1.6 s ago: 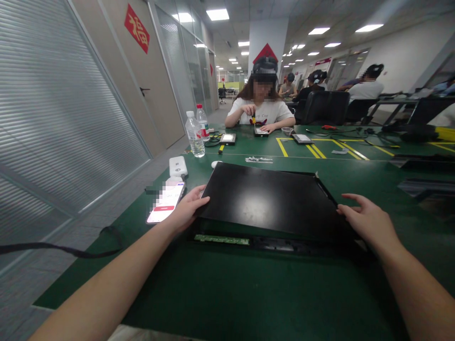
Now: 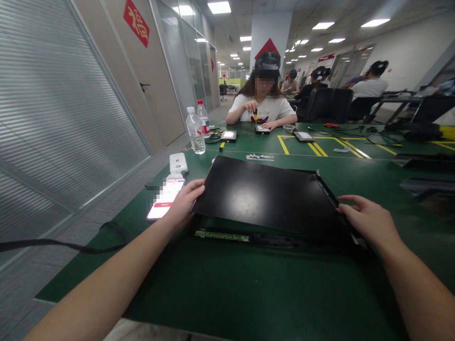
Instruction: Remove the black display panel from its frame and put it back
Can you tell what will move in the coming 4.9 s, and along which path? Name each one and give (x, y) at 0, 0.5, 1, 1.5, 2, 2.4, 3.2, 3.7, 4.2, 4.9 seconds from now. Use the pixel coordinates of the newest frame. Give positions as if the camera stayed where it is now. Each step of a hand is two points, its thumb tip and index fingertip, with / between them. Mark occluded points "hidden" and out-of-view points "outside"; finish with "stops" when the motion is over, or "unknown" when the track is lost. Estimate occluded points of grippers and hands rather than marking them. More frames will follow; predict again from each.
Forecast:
left hand: (209, 188)/(209, 183) (209, 190)/(210, 184) (208, 193)/(209, 185) (210, 192)/(211, 185) (214, 193)/(213, 181) (215, 194)/(215, 179) (215, 197)/(213, 183) (215, 199)/(212, 187) (214, 204)/(210, 195) (214, 204)/(211, 195)

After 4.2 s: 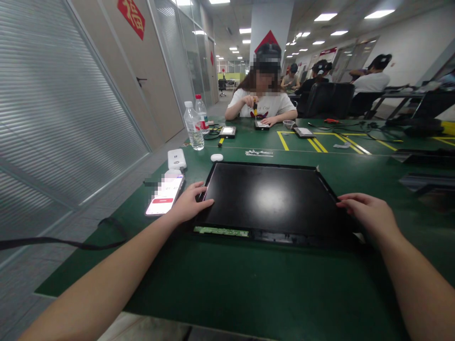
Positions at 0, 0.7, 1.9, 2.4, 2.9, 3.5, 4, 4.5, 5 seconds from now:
left hand: (214, 201)/(209, 192) (213, 201)/(210, 191) (216, 205)/(216, 193) (211, 224)/(222, 209) (212, 223)/(222, 211) (213, 220)/(221, 208) (203, 198)/(209, 191) stops

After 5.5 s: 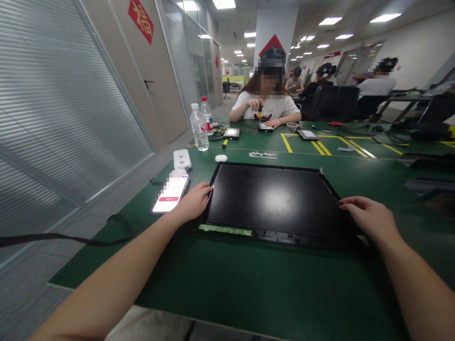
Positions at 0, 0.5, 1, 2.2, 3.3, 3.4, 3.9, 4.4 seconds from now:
black display panel: (274, 198) (274, 198) (274, 198) (270, 193) (269, 194) (269, 194) (271, 194) (271, 184)
left hand: (207, 195)/(215, 191) (207, 196)/(216, 190) (208, 196)/(216, 189) (207, 188)/(211, 180) (216, 189)/(217, 179) (214, 188)/(217, 178) (220, 192)/(218, 182) (219, 188)/(217, 173)

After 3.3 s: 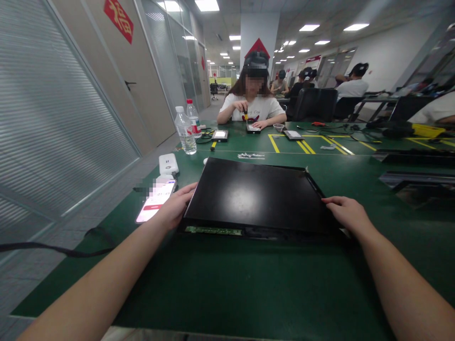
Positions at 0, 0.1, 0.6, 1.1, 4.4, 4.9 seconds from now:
black display panel: (258, 194) (258, 194) (259, 194) (259, 185) (358, 184) (356, 184)
left hand: (204, 193)/(204, 183) (202, 192)/(204, 182) (208, 197)/(206, 186) (205, 193)/(204, 177) (206, 205)/(209, 198) (206, 205)/(209, 198)
right hand: (326, 204)/(320, 203) (326, 204)/(320, 203) (326, 205)/(320, 203) (324, 199)/(323, 197) (363, 203)/(374, 201) unknown

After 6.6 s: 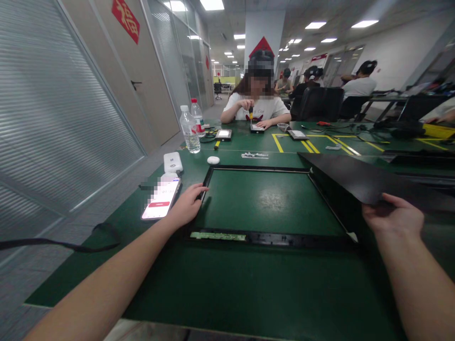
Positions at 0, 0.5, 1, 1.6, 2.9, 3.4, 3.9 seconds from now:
black display panel: (365, 180) (340, 170) (285, 182) (282, 156) (274, 186) stops
left hand: (198, 201)/(209, 190) (198, 187)/(202, 181) (198, 186)/(203, 173) (194, 182)/(187, 163) (212, 197)/(209, 175) (211, 199)/(207, 179) (211, 198)/(207, 180)
right hand: (378, 199)/(388, 194) (381, 191)/(383, 179) unknown

